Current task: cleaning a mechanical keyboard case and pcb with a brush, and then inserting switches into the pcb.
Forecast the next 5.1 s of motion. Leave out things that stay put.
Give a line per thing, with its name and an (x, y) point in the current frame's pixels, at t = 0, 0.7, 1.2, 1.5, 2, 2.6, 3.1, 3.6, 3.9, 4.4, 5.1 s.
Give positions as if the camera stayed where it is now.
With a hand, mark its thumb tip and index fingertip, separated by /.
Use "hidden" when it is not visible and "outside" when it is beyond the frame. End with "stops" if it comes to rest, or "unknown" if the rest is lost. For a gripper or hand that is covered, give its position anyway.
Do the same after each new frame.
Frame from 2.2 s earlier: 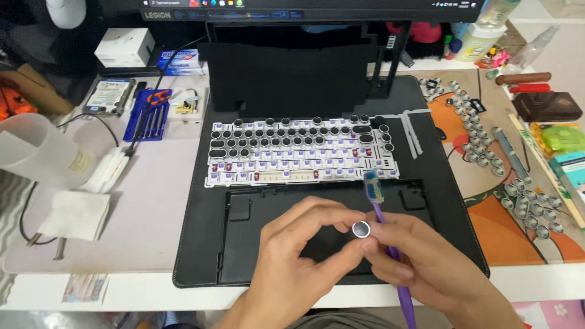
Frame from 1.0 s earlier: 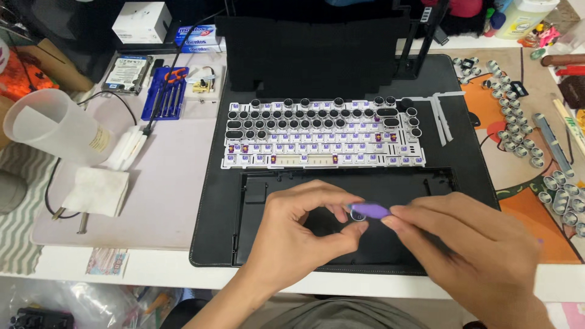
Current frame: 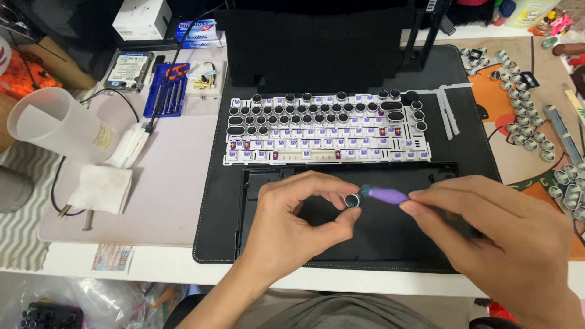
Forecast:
purple toothbrush: (448, 207) (436, 217) (436, 214) (441, 201) (391, 208) (306, 129) (303, 131) (331, 124) (446, 138) outside (561, 173)
round black keycap with silver rim: (352, 201) (358, 201) (368, 206) (354, 189) hidden hidden hidden (269, 130) (271, 129) stops
left hand: (358, 212)/(359, 193) (364, 218)/(363, 189) (367, 212)/(379, 195) (355, 193)/(366, 197) (335, 202)/(346, 222) (228, 167)/(230, 181) (237, 156)/(261, 131) (235, 160)/(265, 132) (239, 159)/(265, 125) (261, 155)/(276, 131) (257, 156)/(273, 129)
right hand: (404, 204)/(414, 202) (399, 208)/(408, 207) (399, 206)/(407, 203) (410, 184)/(416, 173) (353, 205)/(347, 190) (281, 138)/(285, 129) (272, 133)/(275, 130) (302, 123)/(299, 107) (415, 136)/(422, 122) (555, 133)/(559, 138) (521, 156)/(513, 169)

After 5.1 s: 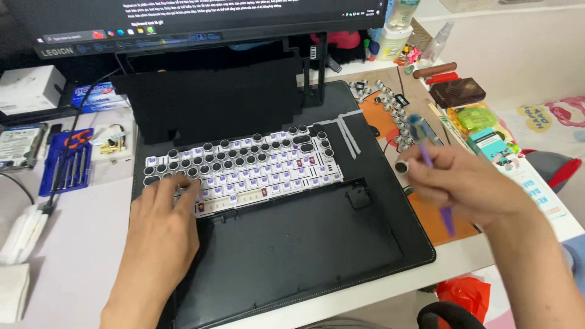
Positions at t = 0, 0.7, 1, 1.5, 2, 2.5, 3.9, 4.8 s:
purple toothbrush: (431, 174) (340, 243) (328, 247) (322, 245) (343, 234) (338, 237) (342, 219) (347, 218)
round black keycap with silver rim: (401, 167) (311, 234) (285, 242) (269, 244) (271, 244) (272, 240) (167, 205) (176, 199)
left hand: (184, 213)/(197, 182) (295, 254)/(291, 217) (289, 253)/(280, 236) (282, 262)/(268, 240) (283, 258)/(273, 241) (280, 252)/(278, 230) (179, 210)/(166, 201) (186, 200)/(174, 208)
right hand: (404, 165)/(402, 176) (314, 230)/(306, 241) (302, 235)/(294, 247) (299, 252)/(288, 236) (304, 249)/(300, 236) (310, 243)/(301, 229) (326, 219)/(319, 201) (332, 220)/(326, 205)

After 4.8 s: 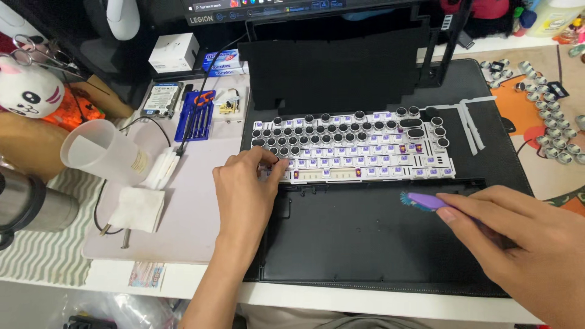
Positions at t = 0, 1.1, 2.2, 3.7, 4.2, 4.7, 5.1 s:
purple toothbrush: (466, 216) outside outside (567, 208) (543, 202) (543, 217) (439, 243)
left hand: (285, 163)/(274, 168) (278, 165)/(280, 169) (283, 172)/(284, 168) (280, 170)/(280, 165) (283, 171)/(268, 156) (274, 164)/(276, 164) (274, 172)/(274, 188)
right hand: (445, 214)/(440, 196) outside (567, 205)/(574, 213) (537, 219)/(543, 211) (534, 213)/(534, 215) (509, 224)/(513, 211) (410, 239)/(400, 238)

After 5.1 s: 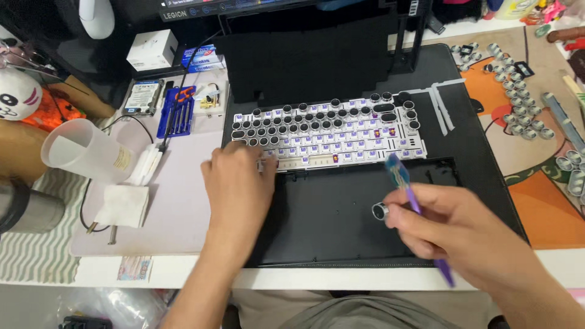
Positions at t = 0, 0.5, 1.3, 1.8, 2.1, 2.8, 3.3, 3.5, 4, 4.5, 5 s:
purple toothbrush: (419, 218) (400, 239) (407, 216) (413, 220) (415, 216) (413, 215) (424, 213) (435, 207) (445, 206) (455, 207) (459, 202)
round black keycap with silver rim: (379, 211) (367, 221) (344, 208) (345, 207) (347, 202) (340, 203) (335, 191) (307, 165) (325, 144) (325, 134) (314, 143)
left hand: (260, 160)/(261, 176) (376, 231)/(362, 212) (349, 222)/(348, 197) (351, 223)/(353, 195) (351, 219)/(353, 190) (348, 216)/(346, 188) (325, 194)/(332, 182) (315, 175)/(311, 158) (339, 149)/(324, 143) (338, 142)/(325, 134) (328, 155)/(313, 147)
right hand: (392, 215)/(384, 215) (379, 227)/(376, 233) (376, 213)/(378, 211) (376, 218)/(379, 214) (379, 210)/(381, 212) (378, 210)/(382, 207) (387, 201)/(394, 201) (399, 196)/(405, 196) (404, 191)/(406, 189) (407, 195)/(409, 195) (415, 190)/(414, 188)

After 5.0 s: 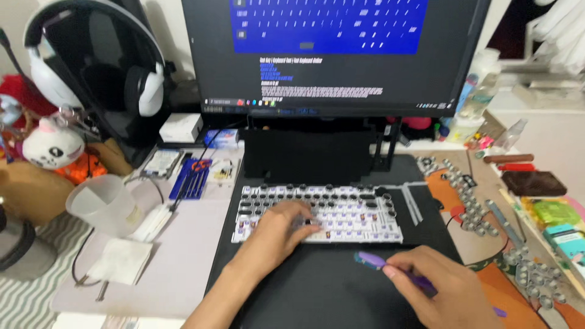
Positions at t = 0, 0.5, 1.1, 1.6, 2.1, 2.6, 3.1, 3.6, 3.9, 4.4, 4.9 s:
purple toothbrush: (424, 283) (380, 303) stops
round black keycap with silver rim: (309, 221) hidden hidden (291, 209) (292, 211) (296, 210) (295, 210) (294, 213) (293, 212) (299, 215) (302, 219)
round black keycap with silver rim: hidden hidden hidden (304, 206) (305, 206) (307, 205) (305, 205) (308, 207) (298, 179) (311, 202) hidden
left hand: (320, 232)/(308, 225) (273, 221)/(268, 209) (295, 213)/(294, 202) (296, 215)/(293, 206) (297, 217)/(293, 209) (302, 216)/(297, 208) (304, 218)/(296, 206) (302, 219)/(296, 207) (300, 218)/(295, 212) (304, 221)/(300, 209) (308, 230)/(300, 219)
right hand: (390, 270)/(390, 268) (354, 303)/(349, 299) (307, 209)/(306, 202) (307, 212)/(310, 208) (309, 214)/(311, 205) (309, 213)/(309, 204) (308, 213)/(316, 208) (308, 217)/(310, 204) (298, 192)/(306, 176) (319, 197)/(314, 189) (318, 211)/(315, 208)

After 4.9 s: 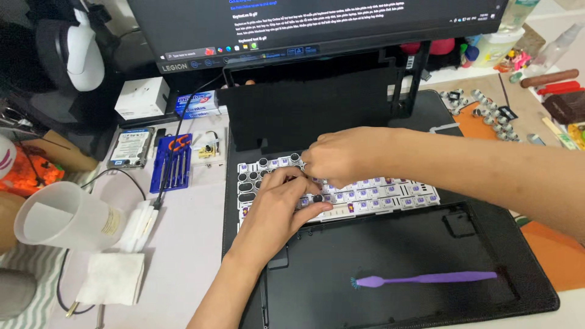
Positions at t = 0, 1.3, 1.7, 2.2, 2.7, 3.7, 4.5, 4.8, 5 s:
round black keycap with silver rim: (317, 198) (317, 198) (317, 198) (317, 198) (317, 198) (315, 181) hidden hidden hidden
round black keycap with silver rim: hidden hidden hidden (405, 67) (405, 100) (404, 155) (429, 239) (430, 232) (430, 229)
left hand: (326, 209)/(314, 197) (324, 208)/(314, 196) (324, 209)/(313, 196) (326, 205)/(320, 189) (327, 207)/(316, 195) (328, 192)/(316, 177) (327, 178)/(317, 192) (320, 180)/(314, 188) (324, 180)/(321, 185)
right hand: (330, 177)/(325, 174) (341, 173)/(346, 170) (345, 169)/(342, 169) (382, 86)/(385, 85) (363, 169)/(350, 171) (411, 172)/(399, 151) (434, 243)/(419, 222) (435, 242)/(426, 220) (435, 240)/(426, 209)

